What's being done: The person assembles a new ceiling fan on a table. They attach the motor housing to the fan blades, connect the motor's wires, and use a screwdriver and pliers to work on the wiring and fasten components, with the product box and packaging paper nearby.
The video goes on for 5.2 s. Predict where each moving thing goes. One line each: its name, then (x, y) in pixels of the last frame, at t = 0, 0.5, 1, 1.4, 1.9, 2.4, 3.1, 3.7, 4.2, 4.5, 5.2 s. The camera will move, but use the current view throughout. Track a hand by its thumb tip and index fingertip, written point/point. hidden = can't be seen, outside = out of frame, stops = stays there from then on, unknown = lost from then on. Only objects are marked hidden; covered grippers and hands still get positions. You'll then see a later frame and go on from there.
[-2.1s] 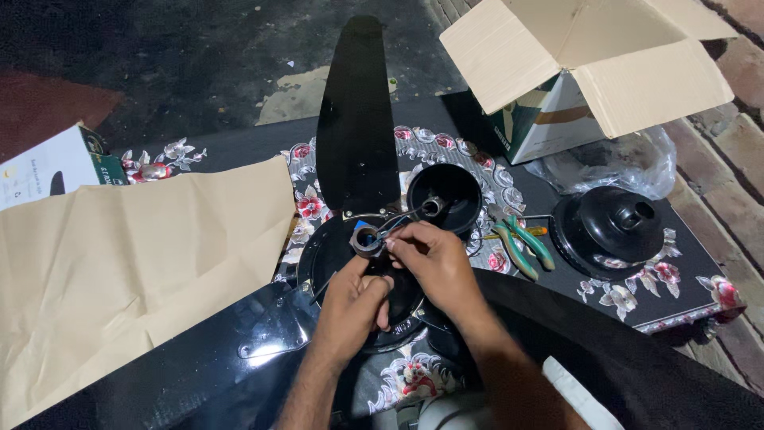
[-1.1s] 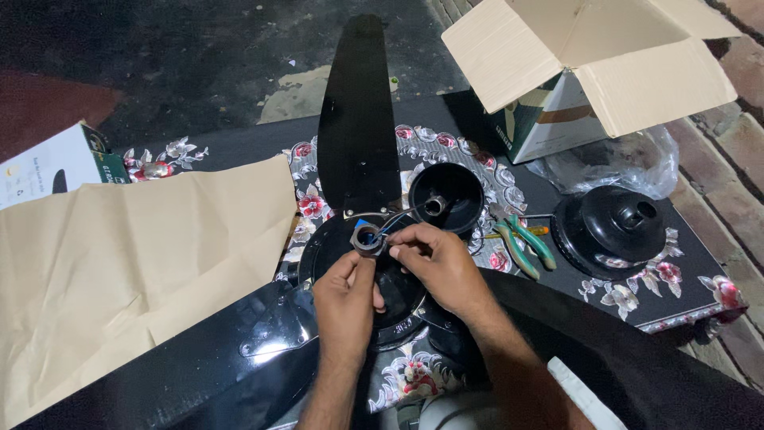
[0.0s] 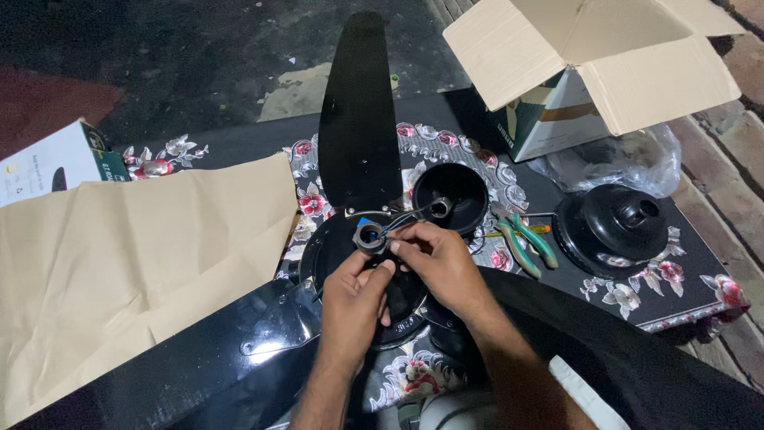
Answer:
black electrical wires: (401, 217) (402, 220) (406, 240) (411, 248) (417, 261) stops
left hand: (391, 266)/(398, 254) (391, 268)/(391, 250) (387, 269)/(380, 262) (409, 260)/(409, 245) (406, 260)/(401, 252) (402, 255)/(398, 250) (404, 257)/(405, 251) (405, 263)/(403, 255) stops
right hand: (394, 246)/(390, 244) (399, 245)/(399, 245) (420, 251)/(416, 254) (420, 260)/(413, 260) (423, 267)/(421, 269) (435, 250)/(431, 251) (433, 254)/(427, 252) (447, 234)/(445, 238) (427, 249)/(426, 253) (426, 260)/(424, 257) (447, 241)/(438, 228)

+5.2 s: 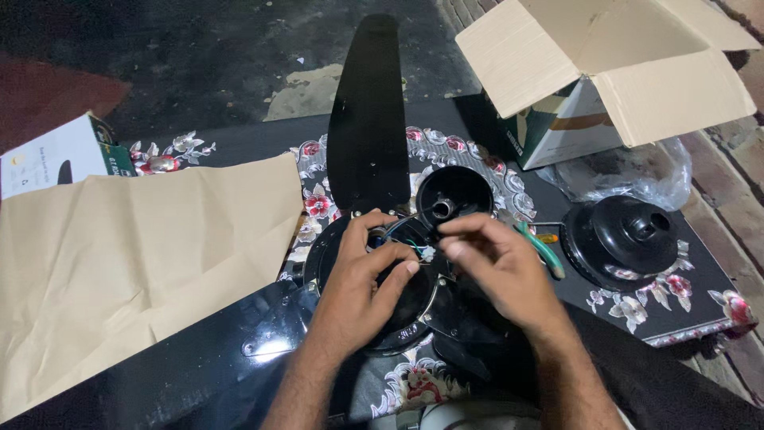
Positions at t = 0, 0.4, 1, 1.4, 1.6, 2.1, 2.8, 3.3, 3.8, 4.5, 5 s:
white terminal connector: (427, 253) (427, 253) (427, 253) (427, 253) (427, 253) (427, 276) (422, 256) (426, 253) (425, 250) (417, 244) (413, 246)
black electrical wires: (421, 264) (421, 266) (422, 262) (413, 242) (410, 234) (403, 256) (403, 260) (412, 256) stops
left hand: (415, 270)/(414, 262) (413, 271)/(413, 262) (415, 272)/(413, 260) (404, 257)/(401, 244) (400, 252)/(399, 239) (408, 283)/(408, 264) (405, 271)/(408, 262) (409, 277)/(410, 258) (410, 267)/(411, 250) (408, 264)/(407, 263) (411, 260)/(405, 262)
right hand: (454, 247)/(445, 234) (435, 262)/(432, 261) (432, 258)/(432, 261) (454, 238)/(447, 237) (430, 263)/(434, 239) (430, 268)/(425, 270) (438, 254)/(422, 246) (442, 254)/(421, 238) (440, 245)/(417, 235) (436, 238)/(414, 228) (433, 237)/(413, 229)

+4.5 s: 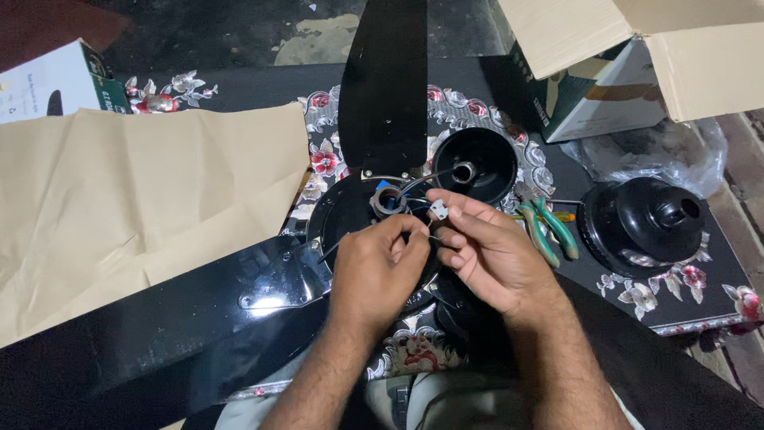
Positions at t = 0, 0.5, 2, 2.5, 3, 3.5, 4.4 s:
white terminal connector: (438, 209) (434, 211) (432, 214) (430, 217) (430, 217) stops
black electrical wires: (426, 232) (425, 231) (416, 217) (415, 217) (415, 216) (415, 217) (401, 217)
right hand: (453, 208)/(429, 197) (449, 208)/(428, 197) (445, 210)/(426, 201) (443, 212)/(424, 203) (440, 214)/(423, 204) (441, 217)/(423, 208) (432, 225)/(418, 216)

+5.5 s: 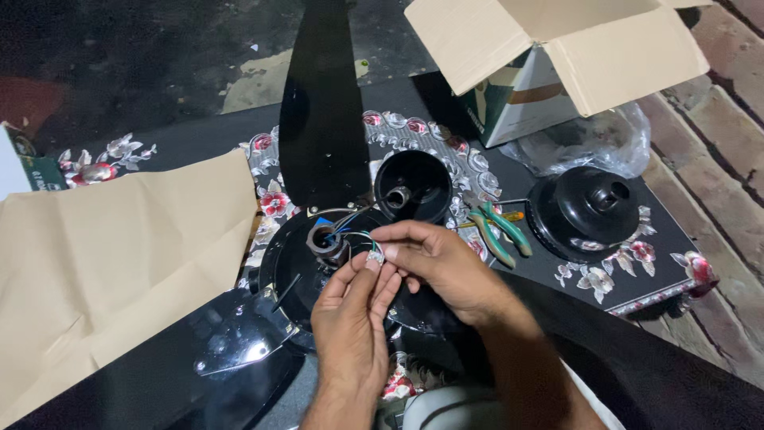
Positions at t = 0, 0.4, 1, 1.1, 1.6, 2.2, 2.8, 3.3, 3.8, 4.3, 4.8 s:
green-handled pliers: (494, 227) (486, 222) (481, 205) (474, 203) (467, 204) stops
yellow screwdriver: (509, 217) (509, 217) (509, 217) (509, 217) (462, 229) (461, 209) hidden hidden hidden hidden hidden
right hand: (391, 249)/(377, 241) (496, 227)/(509, 212) (496, 225)/(502, 190) (497, 219)/(495, 191) (484, 234)/(483, 223) (481, 210)/(490, 205) (454, 257)/(447, 238) (444, 261)/(434, 242) (437, 258)/(435, 236) stops

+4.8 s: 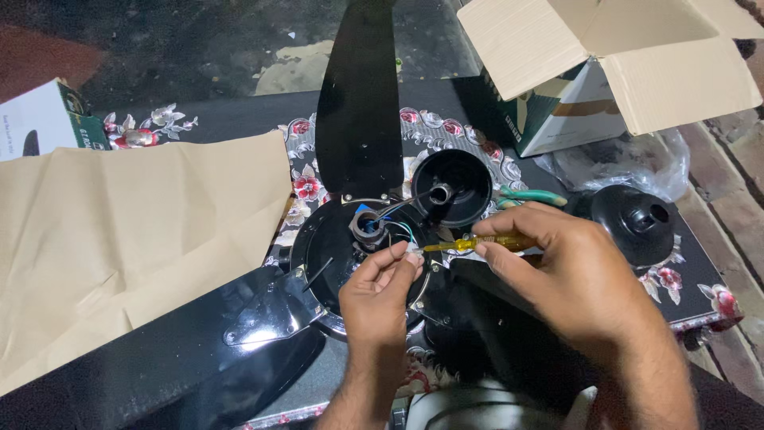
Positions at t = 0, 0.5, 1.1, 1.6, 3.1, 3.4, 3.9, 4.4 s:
yellow screwdriver: (480, 244) (474, 247) (477, 254) (476, 253) (461, 254) (476, 255) (475, 256) (468, 260)
right hand: (482, 249)/(482, 228) (480, 262)/(474, 241) (468, 265)/(480, 248) (466, 262)/(481, 254) (479, 254)/(496, 271) (469, 264)/(474, 255) (467, 264)/(472, 254) (461, 265)/(467, 256)

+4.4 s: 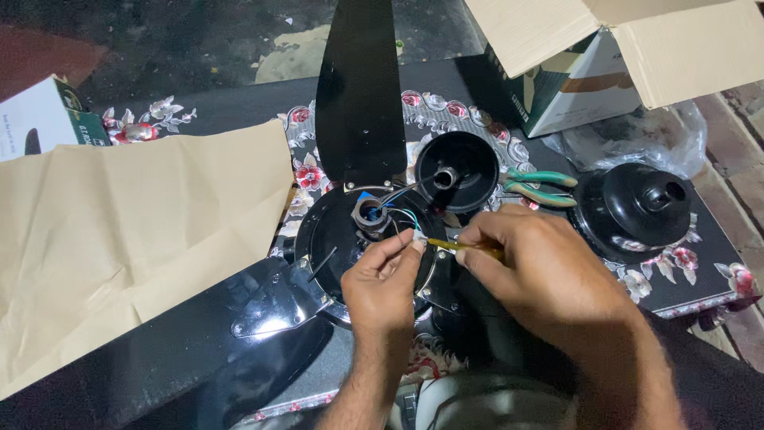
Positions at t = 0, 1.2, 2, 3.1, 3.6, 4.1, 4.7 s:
yellow screwdriver: (470, 248) (477, 202) (457, 225) (451, 228) (451, 229) (453, 228) (456, 238)
left hand: (417, 245)/(414, 234) (414, 246)/(410, 236) (398, 239)/(409, 232) (398, 238)/(409, 248) (402, 247)/(408, 245) (404, 252)/(409, 247) (399, 247)/(410, 242)
right hand: (462, 254)/(469, 245) (447, 230)/(452, 229) (433, 230)/(417, 226) (427, 227)/(409, 224) (424, 229)/(412, 229) (427, 225)/(409, 221) (429, 239)/(410, 231)

